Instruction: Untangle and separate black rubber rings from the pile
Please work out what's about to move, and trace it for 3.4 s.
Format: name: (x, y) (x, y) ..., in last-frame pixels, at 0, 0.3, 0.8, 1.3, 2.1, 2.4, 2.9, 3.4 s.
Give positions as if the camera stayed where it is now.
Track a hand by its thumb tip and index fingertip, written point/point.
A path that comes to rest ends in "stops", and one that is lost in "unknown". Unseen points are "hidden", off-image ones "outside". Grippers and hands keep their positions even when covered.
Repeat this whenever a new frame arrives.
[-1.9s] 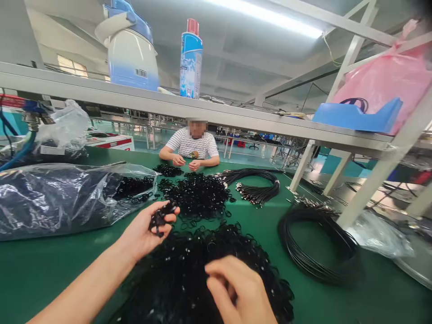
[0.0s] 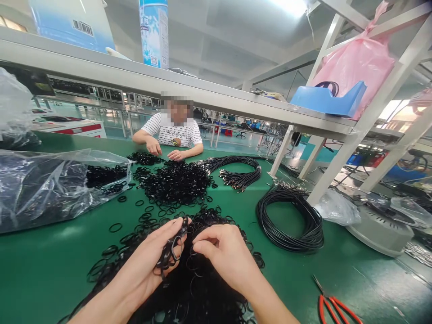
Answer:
bunch of black rubber rings: (171, 249) (165, 246) (167, 256) (175, 264) (177, 261) (177, 261) (178, 260) (177, 246)
single black rubber ring: hidden (194, 240) (199, 233) (202, 236) (196, 238) (196, 239) (195, 239) (193, 242)
left hand: (185, 221)/(186, 224) (179, 218)/(177, 228) (187, 230)/(192, 227) (202, 237)/(199, 246) (202, 240)/(191, 257) (201, 241)/(192, 255) (201, 239)/(191, 255) (199, 236)/(197, 244)
right hand: (199, 244)/(190, 248) (201, 238)/(194, 234) (205, 230)/(200, 225) (212, 234)/(201, 227) (207, 240)/(199, 244) (205, 240)/(200, 248) (204, 239)/(200, 248) (202, 241)/(201, 247)

